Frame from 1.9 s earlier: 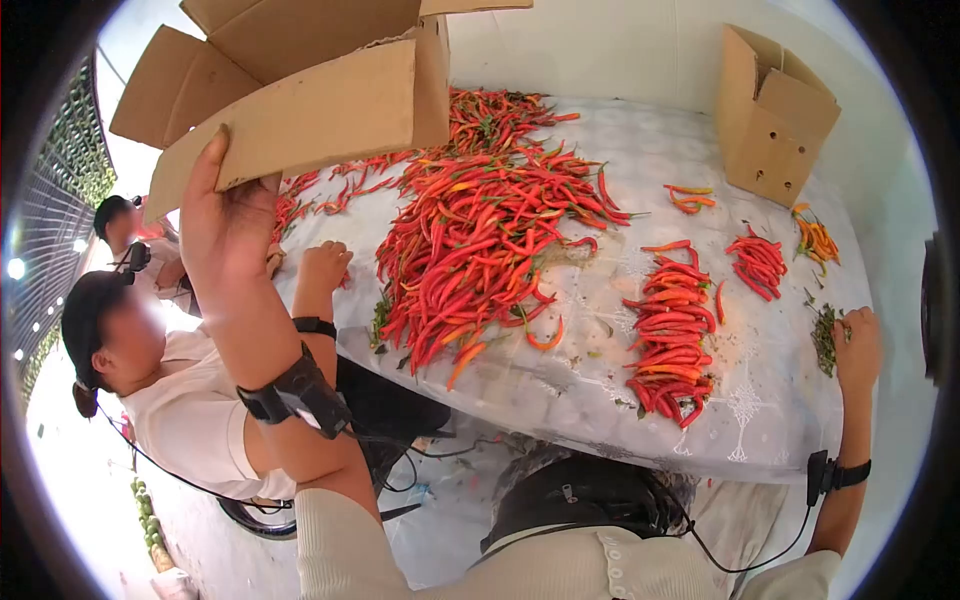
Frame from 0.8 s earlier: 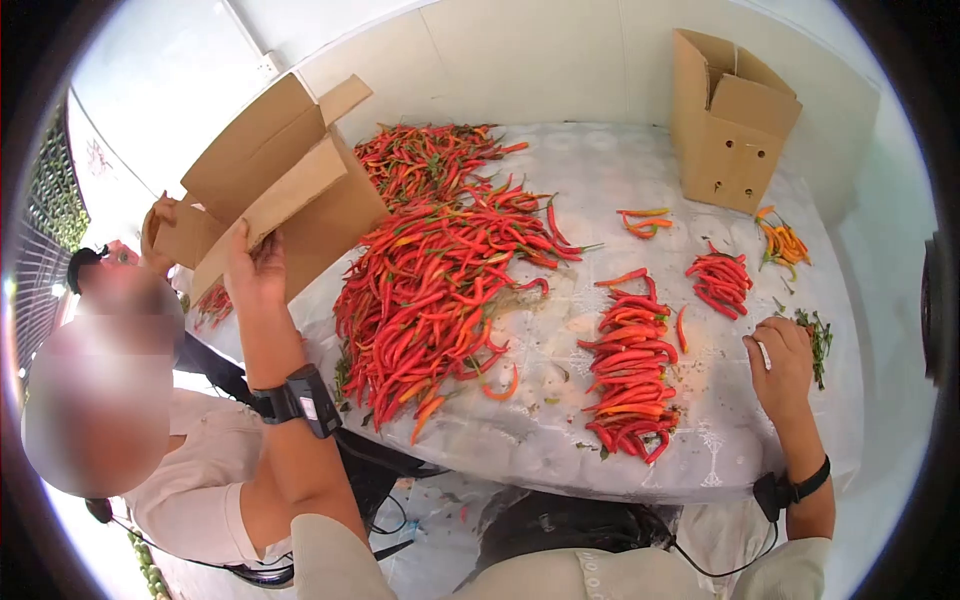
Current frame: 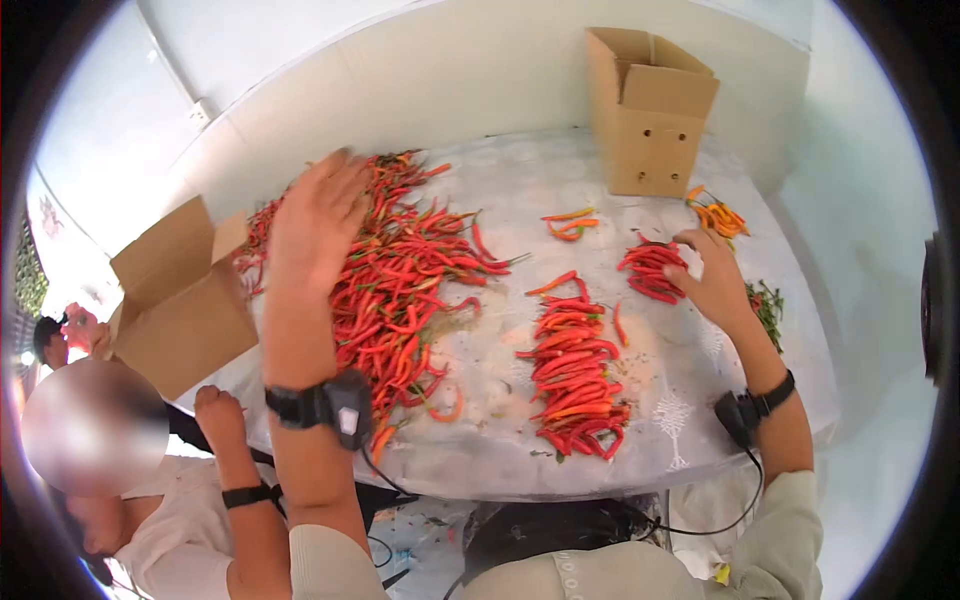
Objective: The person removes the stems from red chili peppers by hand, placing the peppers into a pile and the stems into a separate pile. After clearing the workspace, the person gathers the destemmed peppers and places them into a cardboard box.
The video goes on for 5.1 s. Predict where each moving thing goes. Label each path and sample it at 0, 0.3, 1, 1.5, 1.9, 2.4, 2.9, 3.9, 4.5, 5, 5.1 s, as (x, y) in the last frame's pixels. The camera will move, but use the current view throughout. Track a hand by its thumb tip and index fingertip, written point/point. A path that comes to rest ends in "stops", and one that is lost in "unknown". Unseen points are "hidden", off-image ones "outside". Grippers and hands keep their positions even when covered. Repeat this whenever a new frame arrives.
small bunch of destemmed red chilies: (653, 270) (653, 270) (643, 267) (640, 259) (662, 249) (642, 247) (666, 222) (661, 264) (591, 156) (397, 58) (441, 109)
left hand: (320, 162)/(345, 153) (509, 152)/(512, 148) (520, 297)/(522, 286) (522, 299)/(523, 291) (522, 298)/(521, 292) (633, 229)/(638, 242) (697, 221)/(671, 209) (677, 247)/(680, 248) (612, 140)/(602, 136) (422, 56)/(395, 53) (447, 91)/(417, 87)
right hand: (672, 270)/(682, 243) (662, 279)/(675, 220) (651, 293)/(635, 248) (652, 278)/(642, 248) (656, 265)/(653, 244) (626, 254)/(618, 238) (654, 235)/(661, 210) (661, 292)/(666, 232) (677, 260)/(672, 236) (672, 267)/(671, 244) (673, 269)/(672, 247)

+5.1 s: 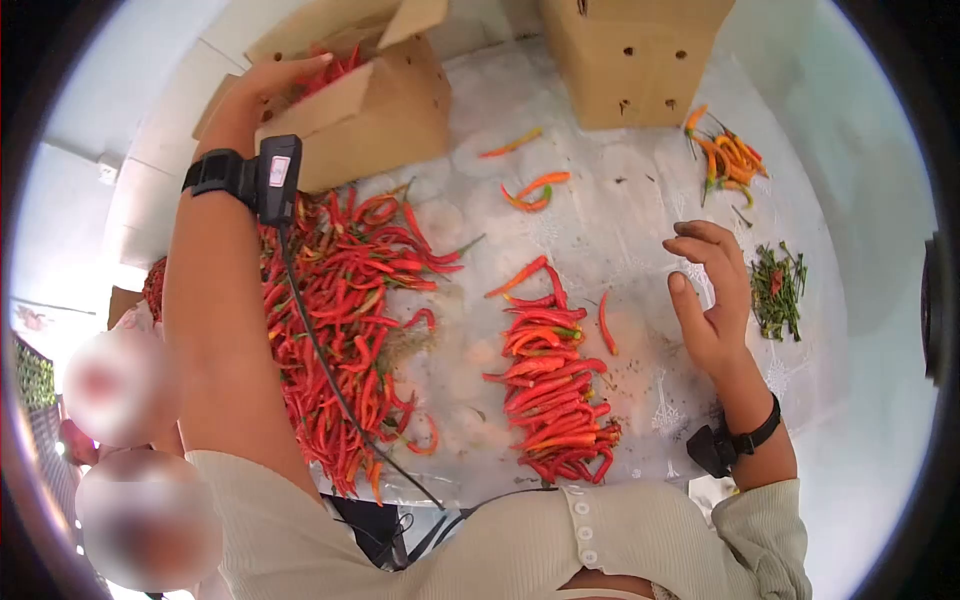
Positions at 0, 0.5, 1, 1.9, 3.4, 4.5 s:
large bunch of destemmed red chilies: (555, 382) (555, 382) (555, 382) (555, 382) (555, 382) (595, 262)
left hand: (327, 50)/(296, 54) (396, 214)/(372, 170) (488, 322)/(475, 296) (497, 320)/(473, 284) (485, 312)/(468, 281) (598, 211)/(598, 207)
right hand: (677, 281)/(677, 249) (641, 293)/(636, 270) (618, 326)/(602, 304) (518, 200)/(496, 138) (681, 226)/(679, 185) (587, 339)/(566, 329)

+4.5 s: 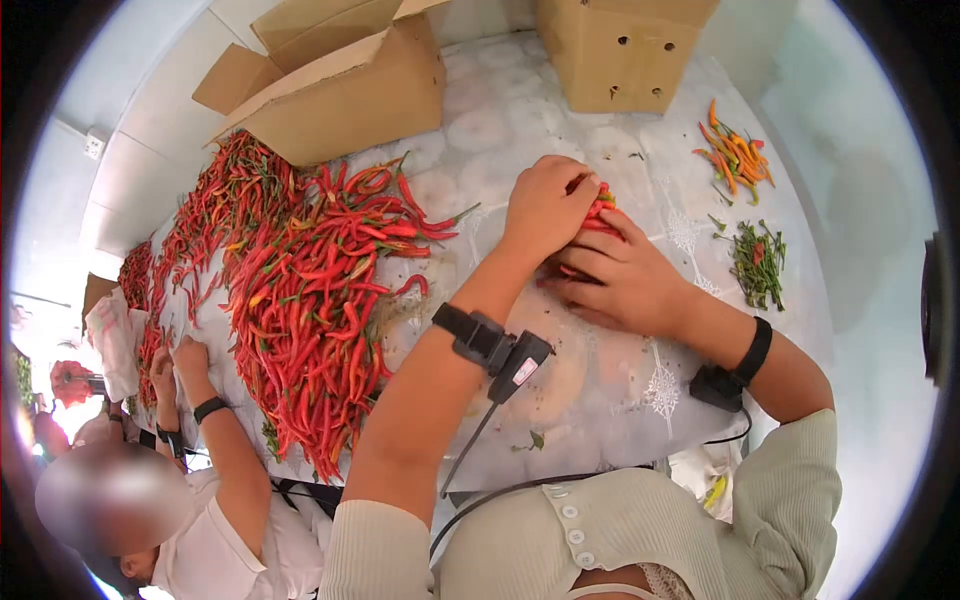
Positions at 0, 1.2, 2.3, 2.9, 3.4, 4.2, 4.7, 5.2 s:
large bunch of destemmed red chilies: (590, 225) (596, 141) (610, 160) stops
long curved red chili: hidden hidden hidden (402, 331) (402, 331) (494, 318) (489, 308) (479, 305)
green chili stem: hidden hidden hidden (417, 294) (417, 294) (503, 293) (563, 292) (560, 301)
left hand: (592, 179)/(590, 177) (520, 324)/(509, 297) (388, 373)/(336, 334) (405, 406)/(371, 370) (420, 379)/(360, 336) (489, 333)/(470, 305) (478, 328)/(457, 315) (472, 329)/(441, 312)
right hand: (584, 299)/(564, 288) (567, 208)/(554, 194) (548, 322)/(537, 295) (543, 345)/(520, 313) (518, 331)/(490, 306) (544, 303)/(545, 280) (556, 295)/(557, 278) (553, 304)/(560, 289)

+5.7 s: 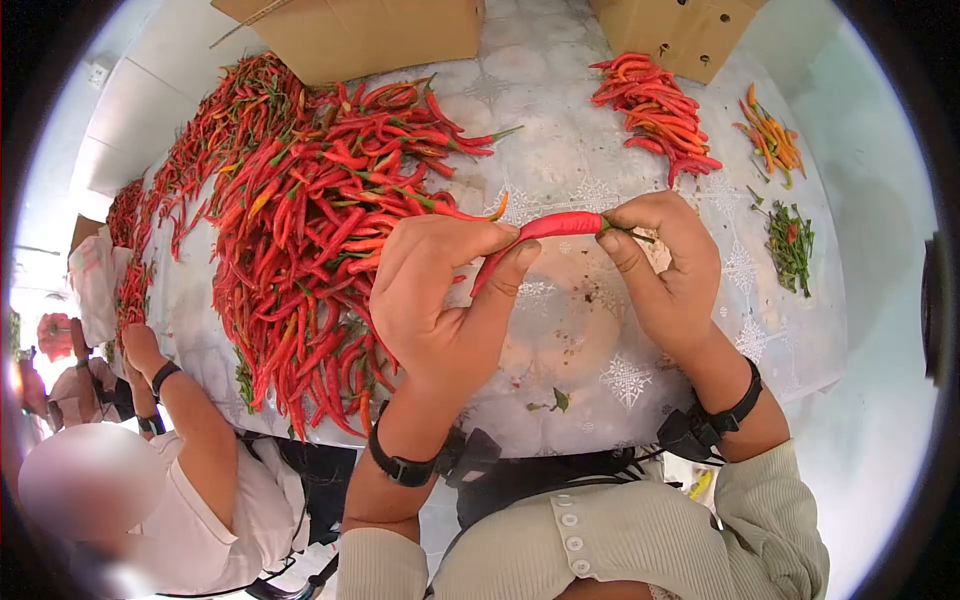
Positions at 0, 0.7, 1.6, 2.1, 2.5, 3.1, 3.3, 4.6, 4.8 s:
long curved red chili: (540, 228) (510, 258) (498, 244) (502, 244) (507, 240) (606, 297) (627, 314) (786, 516) (722, 504)
green chili stem: (627, 229) (607, 264) (587, 264) (588, 272) (587, 272) hidden hidden hidden hidden
left hand: (526, 249)/(500, 236) (578, 282)/(561, 250) (575, 270)/(567, 249) (566, 274)/(565, 245) (562, 263)/(562, 244) (607, 318)/(608, 305) (613, 332)/(608, 321) (740, 413)/(722, 382) (693, 409)/(661, 380)
right hand: (602, 238)/(613, 222) (587, 283)/(595, 263) (586, 279)/(590, 269) (588, 277)/(591, 268) (593, 273)/(583, 263) (793, 154)/(800, 153) (807, 181)/(814, 184) (350, 418)/(308, 406) (340, 387)/(332, 381)

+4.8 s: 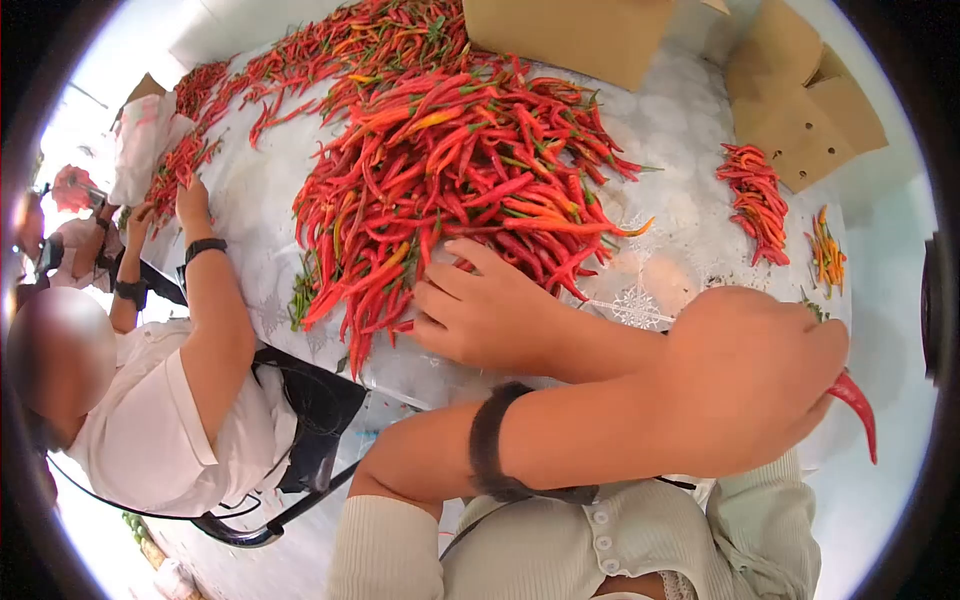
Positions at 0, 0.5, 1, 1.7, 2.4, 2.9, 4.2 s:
long curved red chili: (855, 402) (555, 195) (565, 160) (580, 165) (597, 191) (596, 198) (532, 176)
handful of red chilies with stems: (450, 277) (567, 262) (618, 288) (627, 302) stops
left hand: (806, 393)/(801, 368) (592, 188)/(602, 186) (598, 167)/(600, 162) (595, 186)/(602, 189) (607, 194)/(624, 214) (608, 192)/(627, 212) (542, 156)/(567, 168)
right hand: (443, 333)/(439, 323) (522, 252)/(522, 183) (632, 327)/(636, 269) (689, 310)/(699, 287) (671, 333)/(686, 315) (653, 346)/(658, 328) (645, 321)/(655, 307)

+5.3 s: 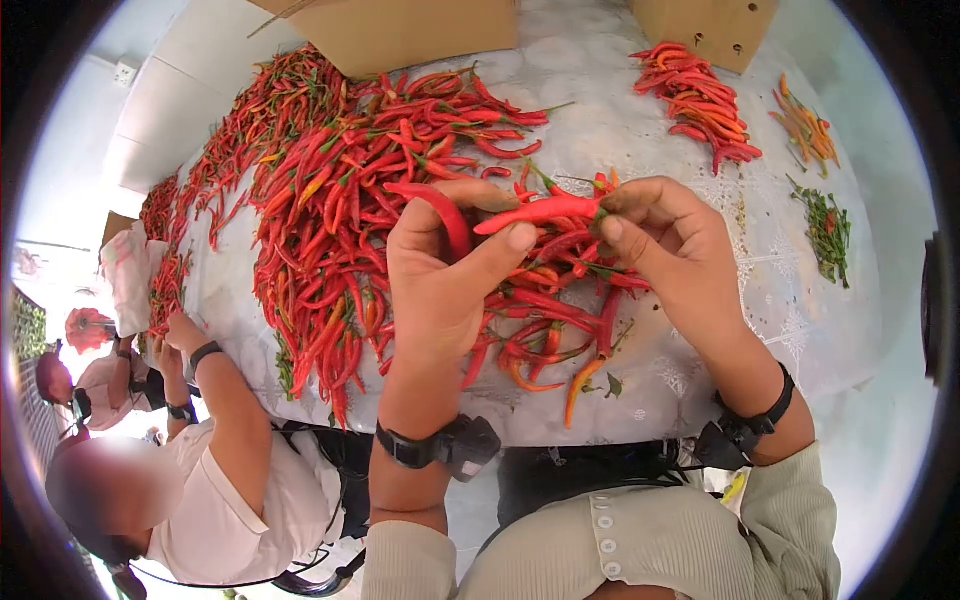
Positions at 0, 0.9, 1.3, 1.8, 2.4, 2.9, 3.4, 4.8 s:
long curved red chili: (444, 210) (504, 234) (506, 224) (482, 198) (482, 193) (438, 188) (446, 188) (477, 189)
plump red chili: (537, 213) (520, 269) (512, 270) (471, 238) (463, 185) (424, 209) (433, 214) (477, 230)
green chili stem: (603, 214) (591, 261) (585, 286) (652, 195) (813, 207) hidden hidden hidden
orange-red chili: hidden hidden hidden hidden hidden hidden (595, 212) (501, 253)
left hand: (522, 235)/(494, 196) (583, 284)/(563, 235) (581, 295)/(562, 256) (528, 251)/(529, 236) (474, 209)/(508, 206) (462, 198)/(483, 181) (478, 199)/(495, 193) (510, 220)/(517, 196)
right hand: (605, 227)/(603, 207) (600, 278)/(610, 254) (594, 297)/(610, 275) (661, 202)/(654, 196) (799, 213)/(800, 195) (614, 252)/(602, 224) (615, 221)/(597, 233) (653, 200)/(660, 181)

